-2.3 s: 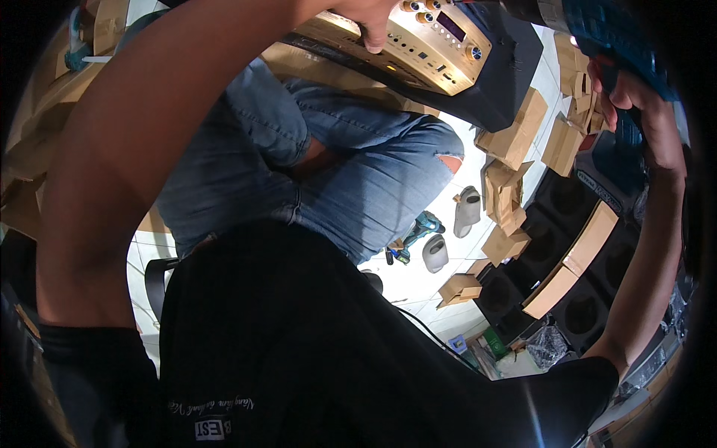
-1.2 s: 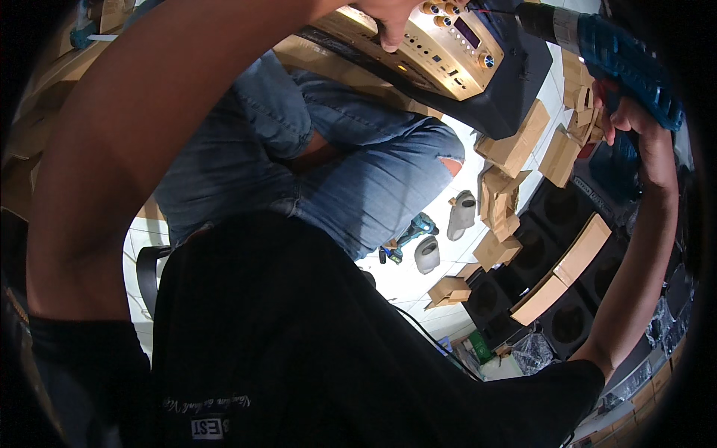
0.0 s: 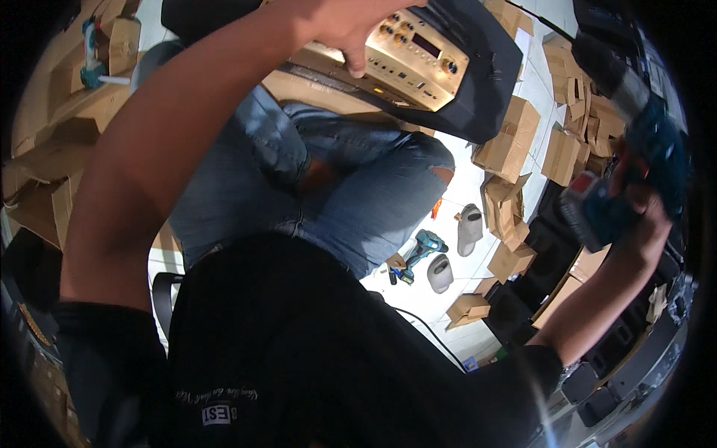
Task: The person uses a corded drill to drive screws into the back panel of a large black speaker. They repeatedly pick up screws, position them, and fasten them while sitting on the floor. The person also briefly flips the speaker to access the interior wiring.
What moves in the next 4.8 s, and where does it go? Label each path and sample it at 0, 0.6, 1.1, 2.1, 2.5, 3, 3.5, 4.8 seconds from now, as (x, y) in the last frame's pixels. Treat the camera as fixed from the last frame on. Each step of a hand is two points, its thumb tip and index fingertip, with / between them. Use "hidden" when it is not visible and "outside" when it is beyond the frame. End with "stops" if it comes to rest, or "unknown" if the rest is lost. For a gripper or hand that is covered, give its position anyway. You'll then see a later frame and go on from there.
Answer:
teal drill with black chuck and red trigger: (650, 148) (444, 246) (423, 234) (400, 245) (424, 223) (425, 219) (429, 226) (429, 252)
handful of small black screws: (495, 69) (495, 69) (477, 54) (451, 280) (488, 61) (481, 50) (507, 59) (323, 94)
left hand: (350, 69)/outside (474, 49)/(483, 38) (483, 52)/(487, 48) (454, 284)/(468, 281) (478, 68)/(493, 54) (497, 57)/(495, 52) (510, 50)/(516, 53) (298, 87)/(302, 67)
right hand: (633, 183)/(623, 141) (431, 262)/(429, 224) (416, 247)/(410, 215) (411, 240)/(405, 223) (415, 237)/(408, 208) (416, 234)/(409, 206) (420, 244)/(414, 210) (391, 282)/(402, 216)

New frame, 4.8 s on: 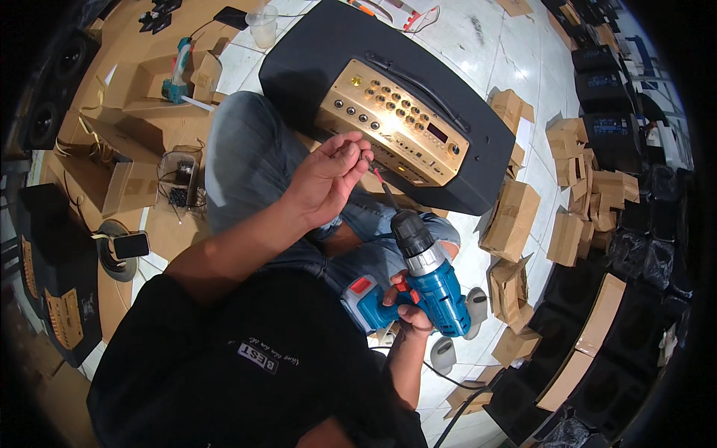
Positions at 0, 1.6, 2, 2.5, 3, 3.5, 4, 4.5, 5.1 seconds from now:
teal drill with black chuck and red trigger: (432, 289) (427, 299) (440, 288) (522, 119) (526, 66) (510, 58) (492, 41) (503, 50) (497, 46)
handful of small black screws: (365, 159) (353, 164) (382, 154) (416, 97) (427, 87) (420, 86) (412, 81) (421, 87) hidden
left hand: (351, 149)/(355, 136) (339, 157)/(358, 138) (369, 133)/(381, 130) (407, 93)/(421, 90) (417, 86)/(427, 83) (412, 84)/(420, 80) (412, 85)/(417, 80) (416, 87)/(421, 82) (348, 97)/(352, 92)
right hand: (399, 313)/(412, 260) (386, 319)/(392, 275) (403, 296)/(409, 276) (517, 158)/(505, 145) (524, 100)/(513, 88) (513, 91)/(503, 80) (508, 79)/(496, 71) (510, 83)/(499, 75) (508, 81)/(500, 76)

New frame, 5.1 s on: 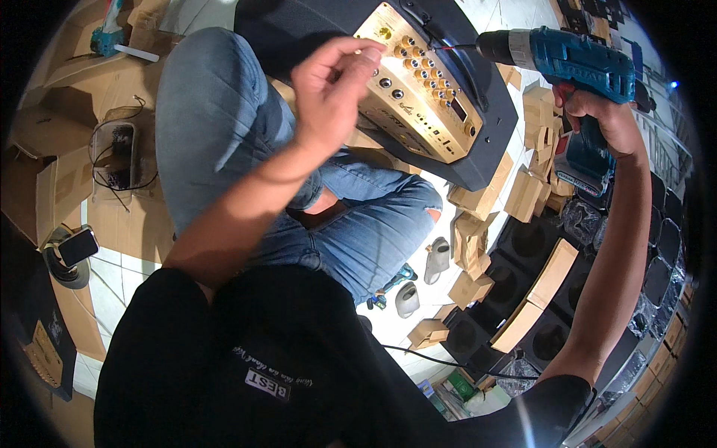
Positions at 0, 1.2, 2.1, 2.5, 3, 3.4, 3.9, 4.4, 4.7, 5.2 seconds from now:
teal drill with black chuck and red trigger: (575, 65) (576, 67) (575, 69) (574, 63) (577, 75) (621, 200) (437, 297) (447, 285) (459, 276) (578, 173)
handful of small black screws: hidden hidden hidden hidden hidden hidden (389, 184) (390, 157) (386, 136) (419, 21)
left hand: (381, 57)/(385, 50) (367, 64)/(365, 50) (584, 95)/(567, 45) (582, 92)/(566, 43) (572, 49)/(548, 21) (298, 169)/(307, 165) (377, 181)/(387, 169) (373, 153)/(384, 145) (375, 131)/(384, 123) (412, 35)/(404, 28)
right hand: (571, 104)/(564, 93) (568, 107)/(560, 92) (564, 99)/(564, 105) (562, 93)/(556, 90) (565, 105)/(557, 89) (591, 219)/(591, 190) (404, 306)/(406, 295) (403, 293)/(405, 279) (418, 283)/(419, 269) (545, 201)/(539, 183)

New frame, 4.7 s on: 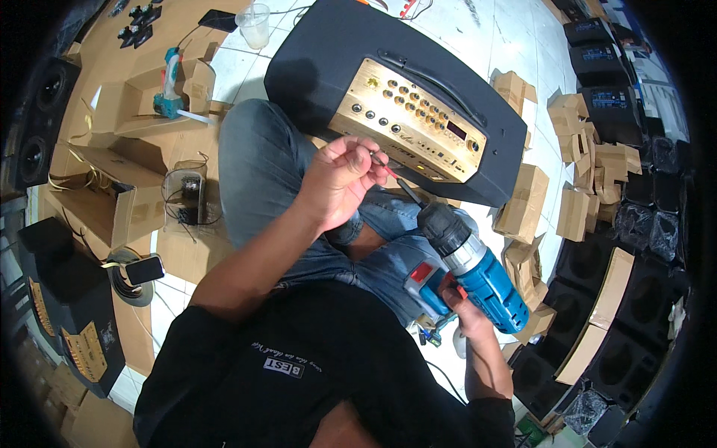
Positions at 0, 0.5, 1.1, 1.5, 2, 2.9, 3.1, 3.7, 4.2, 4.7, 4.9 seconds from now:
teal drill with black chuck and red trigger: (483, 282) (554, 139) outside outside outside outside outside outside outside stops
handful of small black screws: (373, 156) (386, 66) hidden hidden hidden hidden hidden hidden hidden hidden hidden
left hand: (363, 153)/(371, 147) (383, 78)/(380, 74) (373, 50)/(376, 46) (376, 53)/(377, 46) (375, 53)/(375, 47) (374, 49)/(376, 44) stops
right hand: (443, 292)/(444, 279) (532, 179)/(523, 165) (462, 18)/(461, 11) (483, 19)/(492, 27) (486, 25)/(498, 33) (483, 28)/(497, 36) (481, 26)/(496, 35) (470, 26)/(486, 36) (482, 20)/(496, 32) stops

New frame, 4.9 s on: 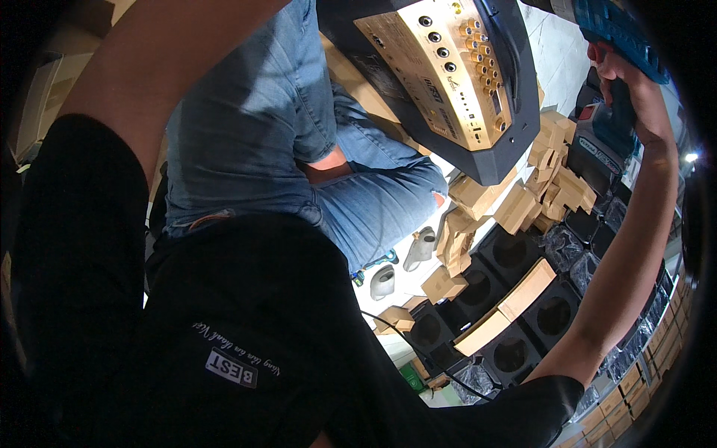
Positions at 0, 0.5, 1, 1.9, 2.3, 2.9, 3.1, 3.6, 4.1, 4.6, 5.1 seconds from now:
teal drill with black chuck and red trigger: (621, 38) (674, 140) (416, 224) (415, 257) (514, 260) (589, 226) (586, 225) (582, 232) (579, 229) stops
handful of small black screws: hidden hidden hidden (469, 146) (492, 122) (519, 114) hidden hidden hidden hidden hidden
left hand: outside outside (314, 106)/(317, 97) (472, 135)/(477, 128) (499, 118)/(498, 114) (516, 117)/(518, 113) (515, 117)/(519, 112) (512, 118)/(516, 111) (526, 112)/(537, 109) (624, 213)/(618, 201) (623, 210)/(619, 197)
right hand: (607, 61)/(601, 67) (647, 151)/(645, 126) (388, 234)/(395, 215) (391, 257)/(395, 240) (497, 268)/(512, 253) (586, 198)/(584, 201) (585, 195)/(584, 195) (581, 203)/(581, 202) (579, 196)/(579, 191) stops

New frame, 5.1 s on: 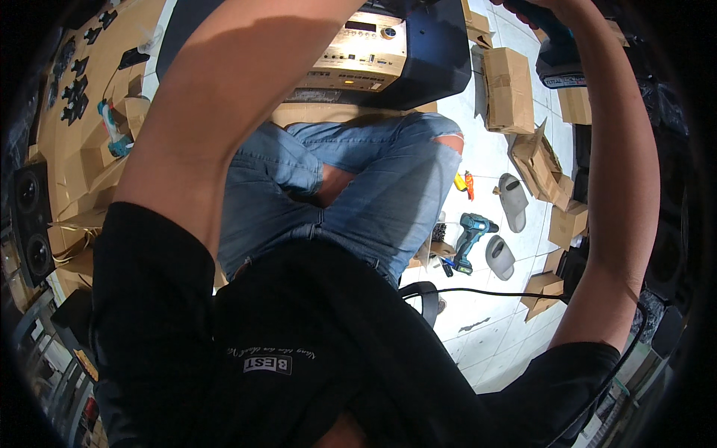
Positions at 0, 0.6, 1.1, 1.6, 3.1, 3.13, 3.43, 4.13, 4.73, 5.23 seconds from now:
teal drill with black chuck and red trigger: (541, 18) (539, 17) (543, 23) (545, 23) (451, 230) (450, 231) (460, 229) (552, 101) (538, 26) (538, 21)
handful of small black screws: hidden hidden hidden hidden (387, 83) (386, 82) (388, 83) (419, 56) stops
left hand: outside outside outside outside (381, 78)/(388, 73) (381, 78)/(387, 72) (378, 81)/(388, 68) (412, 57)/(421, 57) stops
right hand: outside outside outside outside (418, 232)/(422, 225) (419, 233)/(423, 225) (424, 229)/(428, 218) (536, 126)/(538, 118) (541, 64)/(533, 51) (538, 58)/(527, 44)

